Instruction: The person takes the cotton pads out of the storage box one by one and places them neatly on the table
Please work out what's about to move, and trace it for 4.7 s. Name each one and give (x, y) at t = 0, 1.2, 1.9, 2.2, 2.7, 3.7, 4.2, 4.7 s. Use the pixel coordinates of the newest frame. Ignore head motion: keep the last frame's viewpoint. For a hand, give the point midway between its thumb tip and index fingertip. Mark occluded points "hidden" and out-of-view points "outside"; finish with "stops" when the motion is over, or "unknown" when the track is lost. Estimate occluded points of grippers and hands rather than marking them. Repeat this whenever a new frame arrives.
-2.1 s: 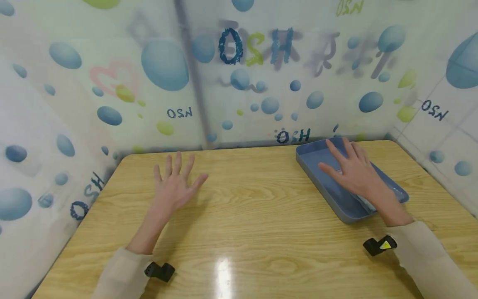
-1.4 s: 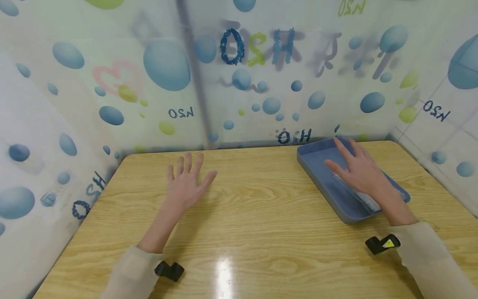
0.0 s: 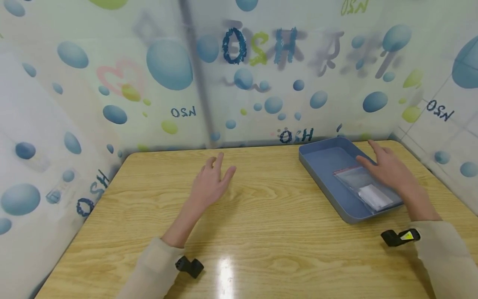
blue plastic storage tray: (350, 179) (352, 179) (346, 177) (341, 175) (336, 174) (330, 173) stops
cotton pad in clear zip bag: (367, 191) (367, 191) (360, 189) (354, 188) (348, 187) (342, 185) stops
left hand: (224, 160) (241, 162) (249, 161) (253, 164) (260, 166) (278, 164) (293, 166) (303, 169)
right hand: (361, 148) (377, 166) (369, 166) (364, 165) (358, 164) (352, 164) stops

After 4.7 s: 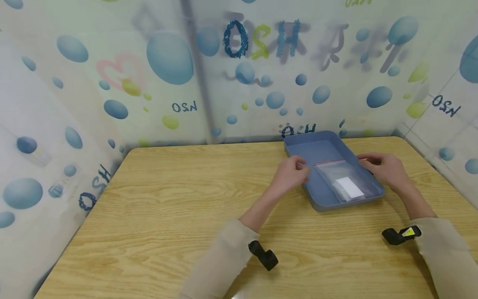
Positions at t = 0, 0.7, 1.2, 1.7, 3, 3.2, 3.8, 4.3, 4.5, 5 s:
left hand: (305, 165) (320, 171) (324, 173) (325, 175) (333, 172) (331, 172) (334, 169) (335, 166) (335, 165) (335, 161)

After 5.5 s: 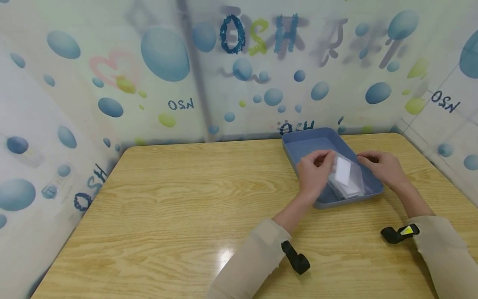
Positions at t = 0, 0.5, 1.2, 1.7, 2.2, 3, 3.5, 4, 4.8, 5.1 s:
cotton pad in clear zip bag: (343, 171) (338, 168) (320, 158) (302, 149) (292, 147) (274, 148) (267, 150) (263, 157) (260, 158) (259, 161)
left hand: (330, 152) (327, 149) (305, 139) (286, 131) (275, 131) (259, 132) (255, 138) (250, 145) (247, 149) (243, 154)

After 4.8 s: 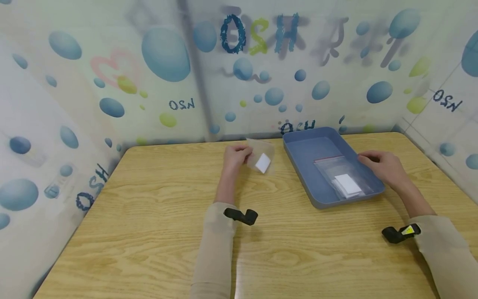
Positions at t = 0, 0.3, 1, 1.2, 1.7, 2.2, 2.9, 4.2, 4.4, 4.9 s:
left hand: (248, 148) (244, 154) (250, 157) (250, 158) (247, 157) (251, 148) (267, 139) (303, 147) (306, 149) (317, 157)

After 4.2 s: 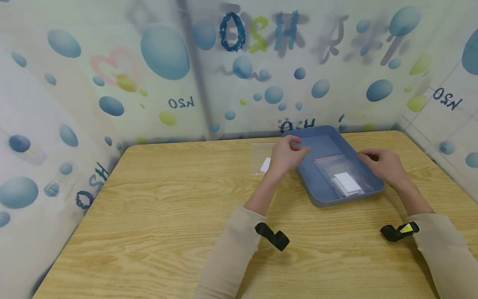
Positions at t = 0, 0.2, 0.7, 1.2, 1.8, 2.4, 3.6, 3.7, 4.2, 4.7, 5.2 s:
left hand: (302, 146) (306, 148) (317, 156) (323, 161) (323, 166) (320, 167) (331, 165) (331, 165) (334, 163) (335, 163) (331, 161)

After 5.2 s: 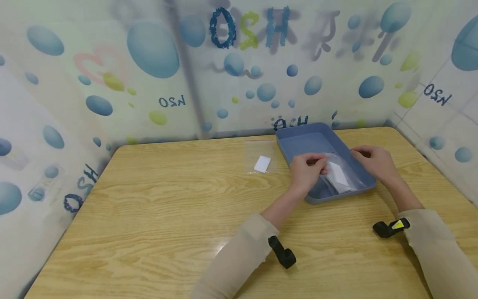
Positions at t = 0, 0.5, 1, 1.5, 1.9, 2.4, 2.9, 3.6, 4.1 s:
cotton pad in clear zip bag: (338, 171) (330, 168) (321, 166) (305, 163) (290, 159) (278, 155) (263, 155) (246, 150) (238, 151)
left hand: (324, 159) (314, 154) (303, 152) (286, 149) (272, 147) (258, 144) (246, 144) (229, 140) (222, 142)

